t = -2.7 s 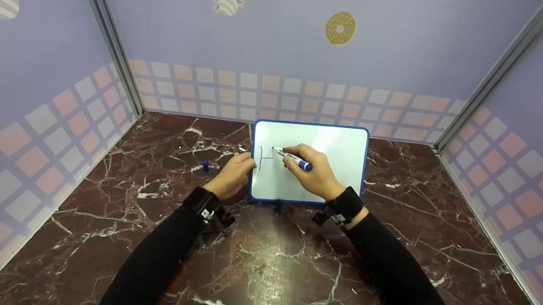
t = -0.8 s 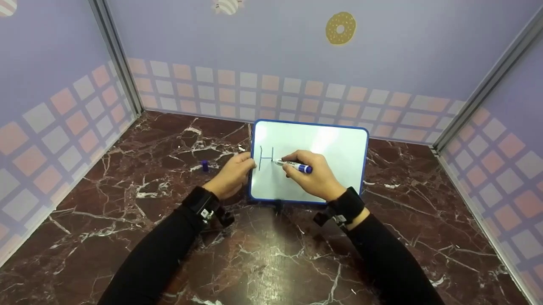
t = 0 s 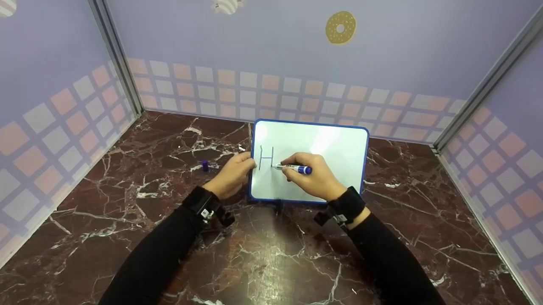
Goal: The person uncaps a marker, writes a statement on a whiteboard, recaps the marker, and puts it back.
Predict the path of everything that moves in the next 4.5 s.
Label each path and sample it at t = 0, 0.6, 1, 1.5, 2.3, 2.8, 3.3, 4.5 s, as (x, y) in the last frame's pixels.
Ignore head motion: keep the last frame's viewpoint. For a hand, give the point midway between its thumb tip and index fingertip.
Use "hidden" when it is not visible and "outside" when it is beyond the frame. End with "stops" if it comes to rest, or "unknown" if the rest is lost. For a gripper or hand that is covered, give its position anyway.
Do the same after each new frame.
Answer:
white and blue whiteboard marker: (292, 169) (292, 170) (293, 169) (298, 163) (298, 162) (302, 161) (304, 158) (297, 163)
right hand: (279, 165) (279, 167) (279, 166) (285, 160) (286, 158) (290, 157) (291, 155) (284, 160)

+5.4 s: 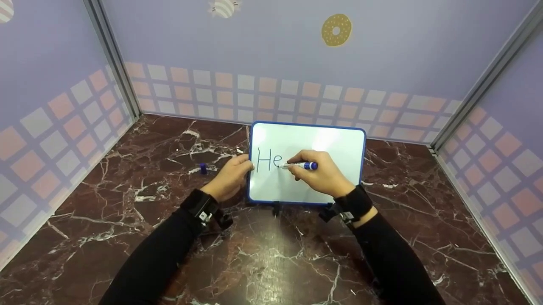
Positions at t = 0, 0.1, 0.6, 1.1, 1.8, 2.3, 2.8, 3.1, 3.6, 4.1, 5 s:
white and blue whiteboard marker: (298, 166) (298, 166) (299, 165) (302, 164) (305, 160) (306, 157) (305, 156) (306, 157) (305, 159) (304, 162) (304, 165)
right hand: (285, 164) (285, 164) (286, 164) (288, 160) (293, 156) (293, 153) (293, 152) (293, 152) (292, 156) (292, 159) (291, 164)

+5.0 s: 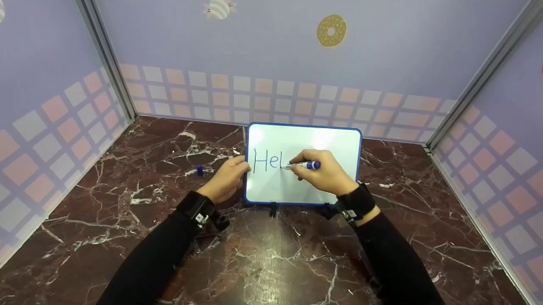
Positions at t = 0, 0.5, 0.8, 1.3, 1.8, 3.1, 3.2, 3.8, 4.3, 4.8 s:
white and blue whiteboard marker: (300, 165) (300, 166) (303, 164) (309, 158) (309, 156) (306, 159) (306, 159) (305, 163) stops
right hand: (287, 164) (287, 164) (289, 162) (296, 155) (296, 151) (293, 155) (293, 156) (292, 161) stops

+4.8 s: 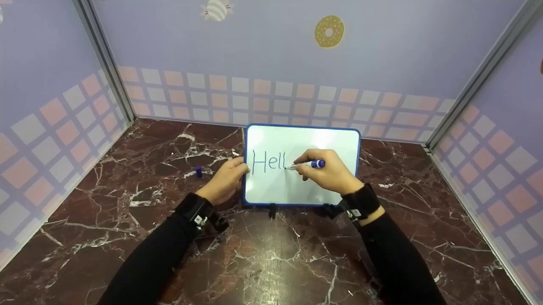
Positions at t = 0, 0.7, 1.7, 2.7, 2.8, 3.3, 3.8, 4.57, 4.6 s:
white and blue whiteboard marker: (305, 166) (308, 163) (310, 163) (310, 160) (310, 160) (314, 158) (314, 161) stops
right hand: (292, 164) (295, 160) (297, 161) (297, 157) (298, 156) (301, 155) (302, 157) (297, 161) (297, 160)

